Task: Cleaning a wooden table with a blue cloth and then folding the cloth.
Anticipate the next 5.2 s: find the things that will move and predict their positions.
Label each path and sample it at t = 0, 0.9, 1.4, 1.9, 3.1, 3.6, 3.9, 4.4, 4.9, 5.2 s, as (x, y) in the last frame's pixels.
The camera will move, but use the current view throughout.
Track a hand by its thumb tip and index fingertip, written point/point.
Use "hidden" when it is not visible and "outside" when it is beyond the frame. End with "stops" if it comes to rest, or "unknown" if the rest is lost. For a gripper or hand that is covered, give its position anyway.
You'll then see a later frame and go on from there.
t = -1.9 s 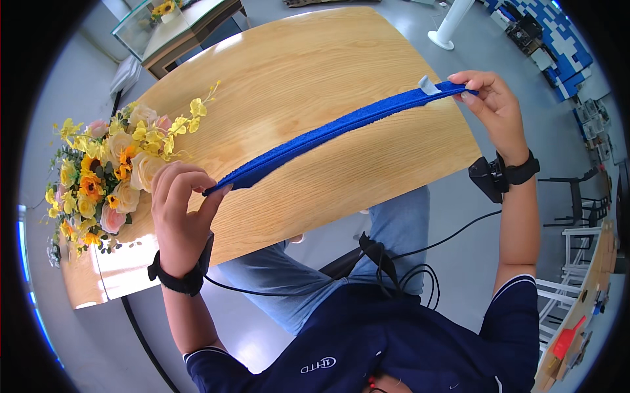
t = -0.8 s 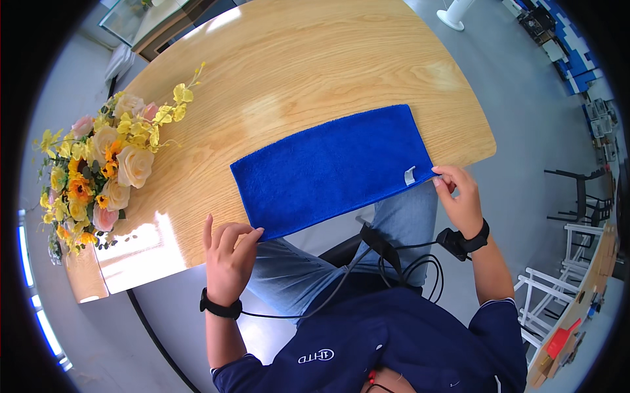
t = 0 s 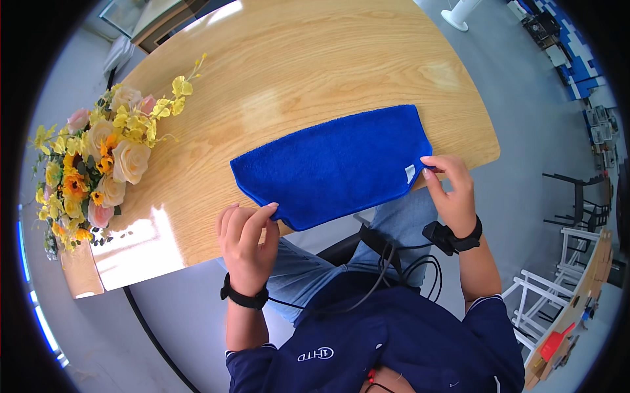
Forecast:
left hand: (268, 218)/(274, 205) (328, 210)/(341, 202) (333, 214)/(340, 191) (336, 226)/(345, 207) (333, 220)/(335, 206) (330, 214)/(330, 207) (337, 217)/(333, 209) stops
right hand: (426, 171)/(425, 160) (368, 208)/(359, 201) (413, 142)/(408, 126) (400, 167)/(406, 148) (362, 212)/(360, 199) (360, 210)/(359, 200) (362, 207)/(357, 200) (358, 211)/(355, 205) (358, 209)/(362, 202) (360, 212)/(356, 205)

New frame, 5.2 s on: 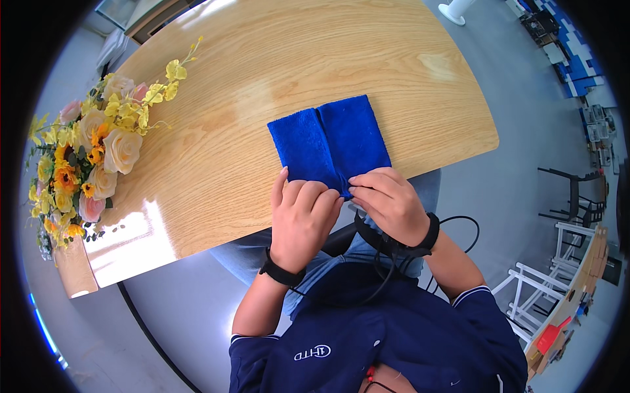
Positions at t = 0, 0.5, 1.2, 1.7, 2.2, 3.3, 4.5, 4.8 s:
left hand: (335, 200)/(335, 196) (334, 199)/(337, 192) (335, 195)/(338, 190) (340, 187)/(338, 186) (335, 187)/(339, 184) (335, 194)/(332, 188) (340, 198)/(339, 191) (339, 199)/(337, 193)
right hand: (360, 199)/(356, 191) (357, 194)/(357, 186) (359, 190)/(357, 181) (354, 185)/(361, 179) (352, 186)/(356, 180) (363, 118)/(355, 109) (331, 113)/(310, 114) (335, 109)/(318, 110)

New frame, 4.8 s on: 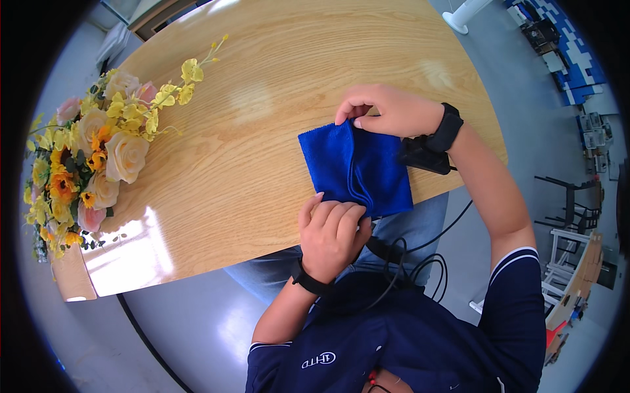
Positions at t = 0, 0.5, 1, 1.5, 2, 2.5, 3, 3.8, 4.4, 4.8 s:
blue cloth: (355, 169) (353, 184) (350, 223) (350, 250) (344, 266) (340, 264) (342, 246) (350, 236) (357, 229) (374, 225)
left hand: (360, 216)/(361, 210) (318, 248)/(319, 242) (266, 276)/(246, 258) (283, 314)/(260, 294) (273, 315)/(248, 293) (270, 306)/(249, 290) (271, 289)/(258, 276) (270, 270)/(264, 252) (311, 267)/(284, 238) (313, 255)/(309, 240)
right hand: (360, 126)/(344, 125) (402, 128)/(391, 124) (429, 195)/(441, 158) (413, 226)/(426, 206) (409, 254)/(424, 242) (410, 250)/(430, 235) (410, 234)/(414, 207) (420, 226)/(420, 211) (430, 226)/(428, 210) (458, 206)/(458, 194)

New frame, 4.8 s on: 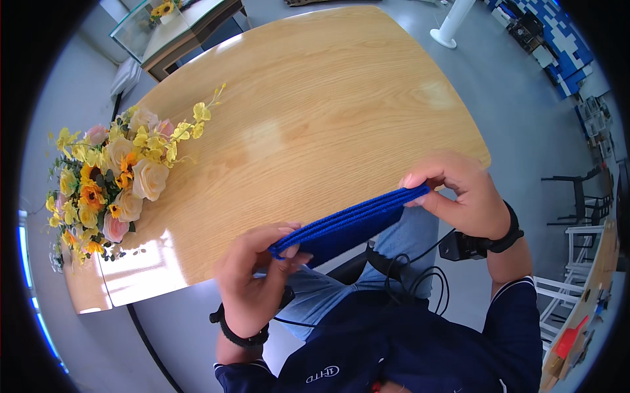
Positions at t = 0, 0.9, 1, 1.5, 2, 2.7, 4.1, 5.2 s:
blue cloth: (348, 224) (346, 174) (346, 174) (346, 174) (349, 177) (370, 172) (459, 142) (439, 157)
left hand: (294, 248)/(287, 233) (255, 263)/(234, 244) (229, 265)/(199, 251) (189, 246)/(178, 238) (190, 246)/(185, 237) (190, 242)/(186, 235) (186, 240)/(178, 233) unknown
right hand: (418, 198)/(410, 184) (384, 190)/(383, 155) (360, 202)/(361, 159) (362, 171)/(362, 127) (335, 190)/(331, 158) (349, 192)/(346, 157) (443, 145)/(445, 121) (421, 163)/(423, 134)

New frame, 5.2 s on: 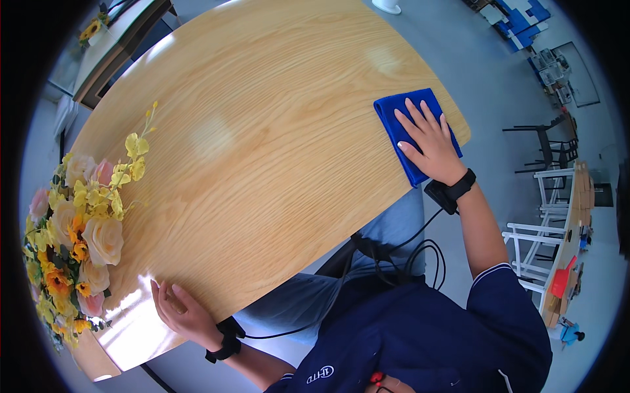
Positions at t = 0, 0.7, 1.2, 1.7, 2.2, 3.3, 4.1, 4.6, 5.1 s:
blue cloth: (417, 136) (412, 135) (415, 134) (427, 120) hidden (429, 116) stops
right hand: (400, 145)/(398, 113) (391, 150)/(388, 116) (394, 149)/(390, 118) (404, 132)/(402, 104) unknown

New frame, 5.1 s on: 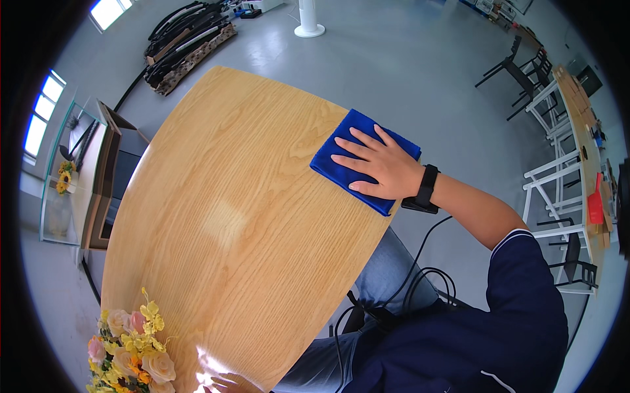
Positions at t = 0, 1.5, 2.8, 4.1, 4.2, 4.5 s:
blue cloth: (365, 161) hidden (361, 178) (358, 184) stops

